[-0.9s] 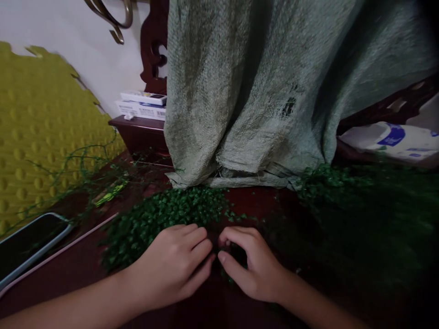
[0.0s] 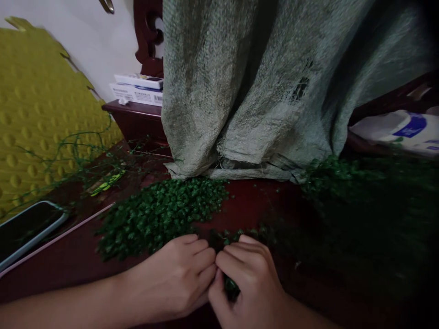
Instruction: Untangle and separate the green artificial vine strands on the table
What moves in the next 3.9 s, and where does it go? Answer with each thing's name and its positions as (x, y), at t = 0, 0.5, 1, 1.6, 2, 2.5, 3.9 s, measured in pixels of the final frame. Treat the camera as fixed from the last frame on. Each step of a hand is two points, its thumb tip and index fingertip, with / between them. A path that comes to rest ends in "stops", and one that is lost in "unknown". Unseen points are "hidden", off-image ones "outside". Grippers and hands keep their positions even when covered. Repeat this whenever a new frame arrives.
green artificial vine strand: (228, 281) (224, 257) (223, 258) (219, 245) (218, 239) (218, 238) (229, 240)
left hand: (216, 276)/(205, 287) (213, 254)/(217, 255) (216, 259)/(218, 257) (209, 243)/(215, 247) (208, 242)/(219, 238) (218, 299)/(224, 301) (217, 293)/(213, 302)
right hand: (221, 276)/(224, 286) (233, 263)/(223, 258) (229, 265)/(229, 263) (218, 248)/(218, 253) (222, 241)/(215, 239) (220, 239)/(213, 241) (232, 245)/(218, 237)

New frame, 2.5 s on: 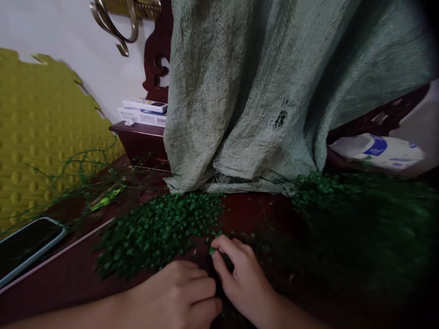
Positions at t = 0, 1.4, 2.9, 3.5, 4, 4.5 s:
green artificial vine strand: (215, 252) (226, 253) (221, 251) (218, 253) (221, 255) (217, 255)
left hand: (216, 313)/(221, 315) (215, 308)/(211, 318) (213, 306)/(210, 317) (212, 306)/(211, 317) (212, 308)/(203, 323) (214, 309)/(211, 318)
right hand: (217, 253)/(210, 255) (228, 258)/(215, 250) (221, 251)/(214, 260) (211, 251)/(220, 271) (218, 257)/(215, 265) (216, 254)/(214, 269)

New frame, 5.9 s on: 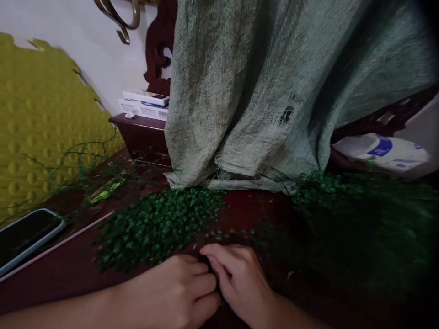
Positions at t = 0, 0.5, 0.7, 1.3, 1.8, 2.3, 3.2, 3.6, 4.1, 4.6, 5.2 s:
green artificial vine strand: (215, 261) (219, 258) (220, 252) (224, 251) (225, 241) (229, 241) (220, 257) (223, 256) (226, 256) (227, 246) (225, 252)
left hand: (212, 300)/(206, 313) (211, 300)/(210, 312) (210, 300)/(206, 315) (210, 302)/(209, 312) (211, 301)/(211, 311) (211, 302)/(211, 310) (210, 306)/(201, 319) (212, 305)/(203, 322) (210, 303)/(207, 316) stops
right hand: (215, 257)/(197, 258) (216, 251)/(199, 247) (214, 248)/(202, 240) (215, 247)/(215, 252) (228, 243)/(215, 223) (230, 243)/(224, 215) (219, 262)/(214, 260) (219, 263)/(214, 256) (217, 249)/(212, 257) (217, 242)/(212, 249) (215, 248)/(206, 250)

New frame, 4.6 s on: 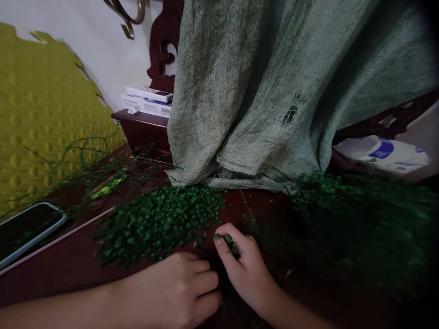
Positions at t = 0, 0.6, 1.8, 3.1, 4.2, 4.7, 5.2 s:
green artificial vine strand: (228, 243) (225, 249) (220, 249) (227, 252) (224, 250) (222, 248) (220, 258)
left hand: (210, 301)/(207, 310) (210, 300)/(208, 309) (211, 299)/(209, 307) (211, 298)/(210, 309) (216, 278)/(212, 284) (204, 246)/(218, 240) (202, 254)/(220, 253)
right hand: (218, 239)/(213, 246) (216, 245)/(206, 246) (220, 248)/(208, 249) (220, 246)/(207, 242) (219, 243)/(212, 234) (216, 245)/(212, 241) (216, 258)/(212, 253)

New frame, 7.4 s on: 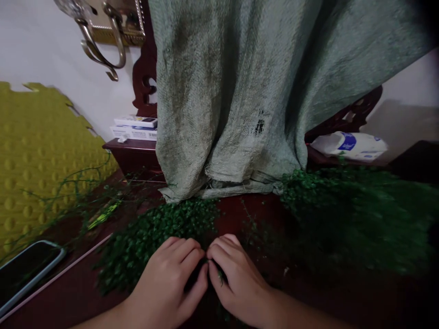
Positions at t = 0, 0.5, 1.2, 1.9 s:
green artificial vine strand: (217, 271) (220, 286) (219, 293) (220, 294)
left hand: (203, 264)/(204, 271) (204, 274)/(209, 283) stops
right hand: (213, 263)/(210, 273) (213, 272)/(218, 285) (212, 278)/(218, 293) (216, 285)/(216, 298)

